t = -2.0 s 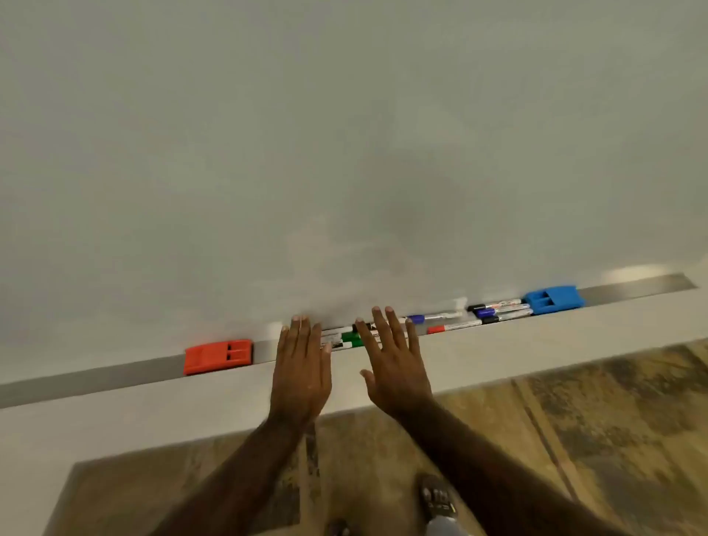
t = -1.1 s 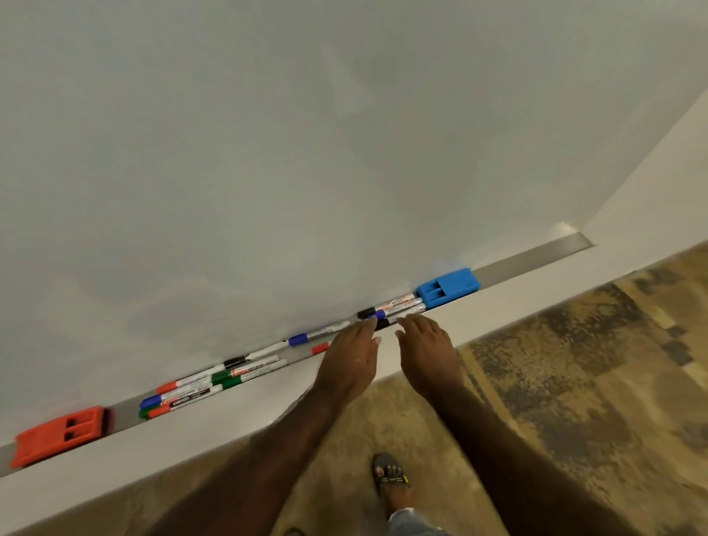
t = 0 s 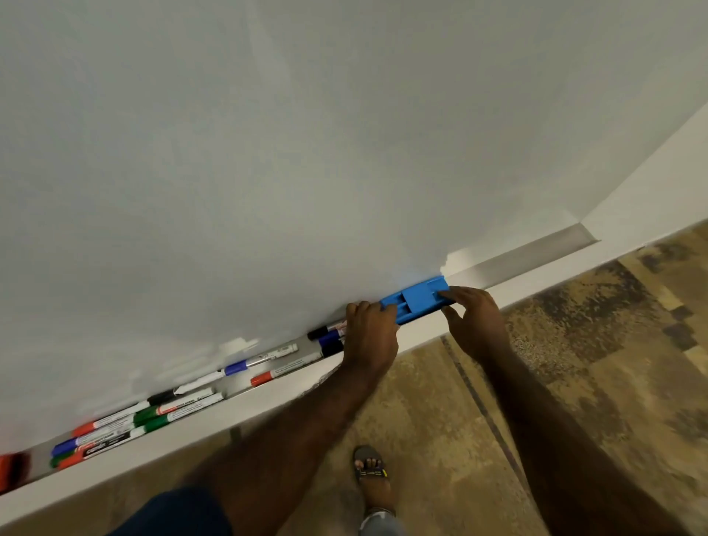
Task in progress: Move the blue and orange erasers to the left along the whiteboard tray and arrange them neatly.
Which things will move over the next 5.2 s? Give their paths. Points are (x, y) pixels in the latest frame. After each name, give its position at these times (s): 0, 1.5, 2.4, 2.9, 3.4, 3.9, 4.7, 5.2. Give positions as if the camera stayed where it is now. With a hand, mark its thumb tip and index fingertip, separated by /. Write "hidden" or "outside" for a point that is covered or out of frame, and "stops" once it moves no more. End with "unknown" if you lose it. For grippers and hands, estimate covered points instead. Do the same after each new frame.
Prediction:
blue eraser: (418, 298) (89, 423) outside outside stops
orange eraser: (7, 472) (7, 472) (7, 472) (7, 472) (7, 472) outside outside outside
left hand: (398, 325)/(391, 312) (22, 455)/(16, 437) outside outside outside outside outside outside
right hand: (445, 309)/(441, 293) (110, 457)/(104, 442) outside outside outside outside outside outside

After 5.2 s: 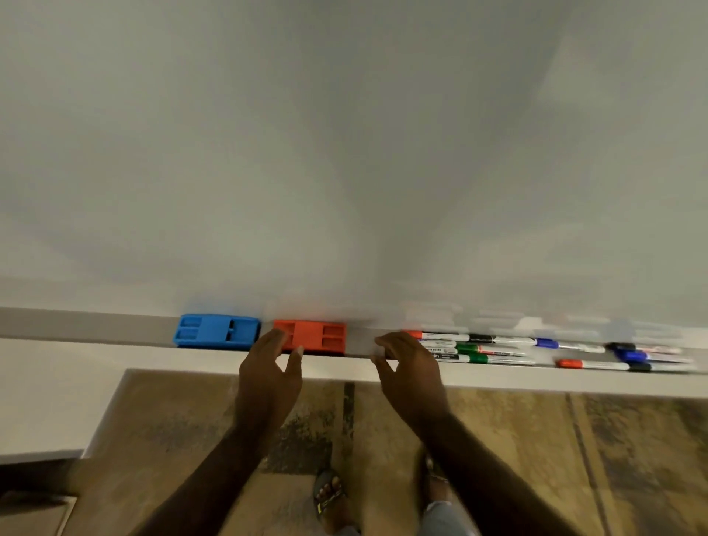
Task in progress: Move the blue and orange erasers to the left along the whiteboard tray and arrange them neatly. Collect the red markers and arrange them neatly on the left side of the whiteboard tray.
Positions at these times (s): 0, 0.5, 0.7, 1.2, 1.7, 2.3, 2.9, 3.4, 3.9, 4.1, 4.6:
red marker with black label: (445, 357) (445, 357) (445, 357) (445, 357) (440, 365) (400, 394) (386, 396) (385, 400) (389, 398) stops
left hand: (301, 352)/(284, 333) (389, 374)/(378, 356) (411, 382)/(397, 364) (432, 379)/(417, 366) (443, 365)/(445, 380) (395, 378)/(400, 369) (381, 375)/(388, 368) (380, 382)/(386, 375) (385, 379)/(390, 371) (386, 379)/(391, 371) (391, 380)/(394, 375)
right hand: (374, 358)/(376, 341) (453, 380)/(449, 358) (456, 384)/(451, 366) (455, 374)/(448, 360) (453, 373)/(448, 363) (451, 365)/(445, 350) (432, 352)/(423, 338) (431, 358)/(433, 356) (427, 340)/(427, 337) (430, 336)/(428, 335) (425, 348)/(417, 338)

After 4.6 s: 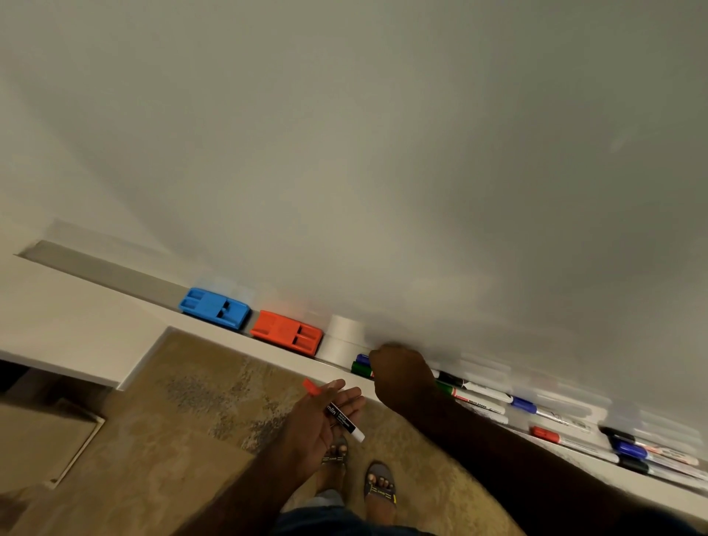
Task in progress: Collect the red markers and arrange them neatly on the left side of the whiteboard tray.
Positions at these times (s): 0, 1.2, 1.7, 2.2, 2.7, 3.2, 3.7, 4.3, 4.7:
red marker with black label: (334, 411) (337, 408) (337, 409) (363, 406) (377, 415) (380, 424) (368, 418) (355, 411) (350, 409)
green marker: (363, 370) (363, 370) (385, 374) (545, 417) outside outside stops
blue marker: (364, 359) (386, 356) (380, 367) (376, 376) stops
left hand: (336, 391)/(345, 388) (341, 388)/(350, 387) (340, 389)/(352, 388) (371, 388)/(381, 388) (390, 398)/(399, 396) (392, 404)/(400, 404) (378, 400)/(386, 399) (359, 390)/(370, 391) (354, 389)/(367, 389)
right hand: (382, 372)/(379, 360) (380, 368)/(379, 366) (393, 386)/(394, 376) (539, 421)/(540, 415) outside outside (536, 415)/(535, 404) (388, 391)/(387, 376) (391, 394)/(389, 371)

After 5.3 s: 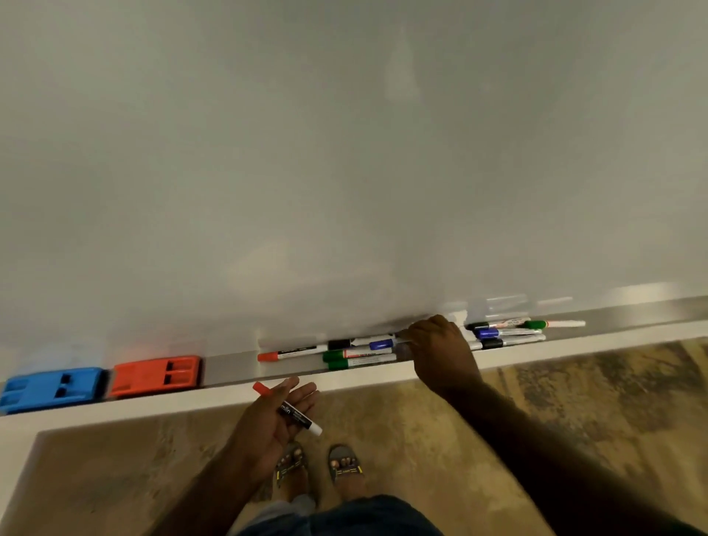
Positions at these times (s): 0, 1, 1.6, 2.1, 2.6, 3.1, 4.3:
red marker with black label: (288, 408) (306, 410) (269, 417) (242, 422) (227, 408) (262, 402) (303, 399)
red marker: (293, 353) (293, 353) (293, 353) (298, 359) (261, 384) (290, 389) (316, 390)
blue marker: (399, 341) (462, 341) (468, 340) stops
left hand: (287, 388)/(299, 384) (307, 390)/(319, 387) (266, 396)/(279, 392) (237, 403)/(251, 396) (219, 391)/(236, 378) (259, 379)/(271, 368) (301, 378)/(313, 368)
right hand: (415, 350)/(402, 337) (486, 354)/(469, 337) (330, 373)/(315, 361) (302, 383)/(297, 373) (240, 391)/(238, 388) (320, 375)/(317, 366) (448, 348)/(437, 345)

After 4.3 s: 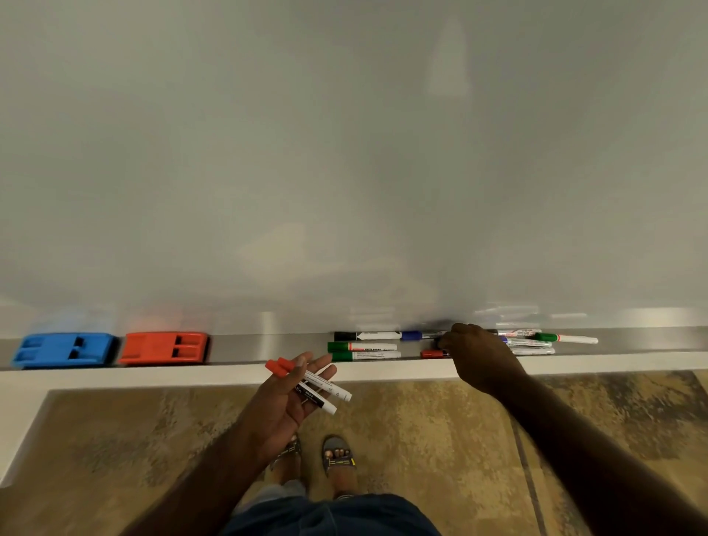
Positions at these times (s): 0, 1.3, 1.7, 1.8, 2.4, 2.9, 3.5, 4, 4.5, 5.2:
red marker with black label: (302, 387) (300, 381) (264, 370) (254, 367) (251, 359) (260, 357) (254, 357) (256, 357) (256, 358) (247, 360)
red marker: (315, 379) (307, 369) (268, 362) (259, 356) (257, 348) (263, 347) (255, 349) (257, 350) (256, 349) (248, 352)
red marker: (440, 354) (316, 350) (269, 348) (263, 342) (261, 339) (269, 334) (258, 341) (259, 342) (256, 340) (250, 344)
left hand: (303, 365)/(315, 357) (300, 356)/(314, 352) (252, 347)/(265, 339) (241, 343)/(256, 336) (237, 339)/(252, 334) (217, 343)/(222, 337) (216, 342)/(230, 336) (217, 346)/(234, 333) (214, 351)/(229, 337) (222, 339)/(233, 331)
right hand: (452, 350)/(440, 346) (316, 349)/(315, 345) (264, 350)/(276, 336) (270, 345)/(283, 332) (271, 345)/(280, 332) (278, 345)/(285, 335) (272, 344)/(275, 334) (278, 350)/(282, 331) (282, 356)/(283, 339) (288, 352)/(289, 350)

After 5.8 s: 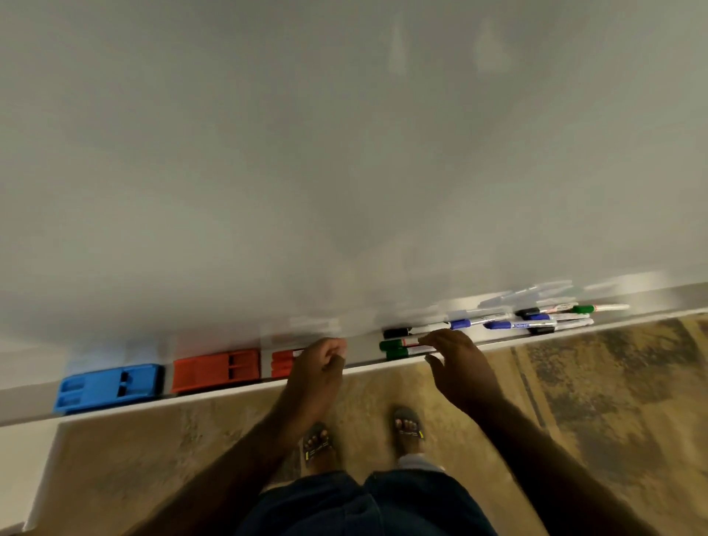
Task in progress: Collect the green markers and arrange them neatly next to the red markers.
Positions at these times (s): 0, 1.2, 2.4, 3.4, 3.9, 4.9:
black marker: (416, 329) (416, 329) (420, 329) (530, 314) (615, 318) (621, 318)
left hand: (343, 348)/(348, 341) (418, 358)/(425, 362) (394, 331)/(401, 337) (422, 325)/(424, 326) (440, 328)/(444, 329) (459, 337)/(458, 342)
right hand: (428, 360)/(422, 340) (444, 346)/(444, 339) (453, 348)/(451, 336) (553, 315)/(551, 312) (639, 327)/(638, 320) (646, 322)/(638, 314)

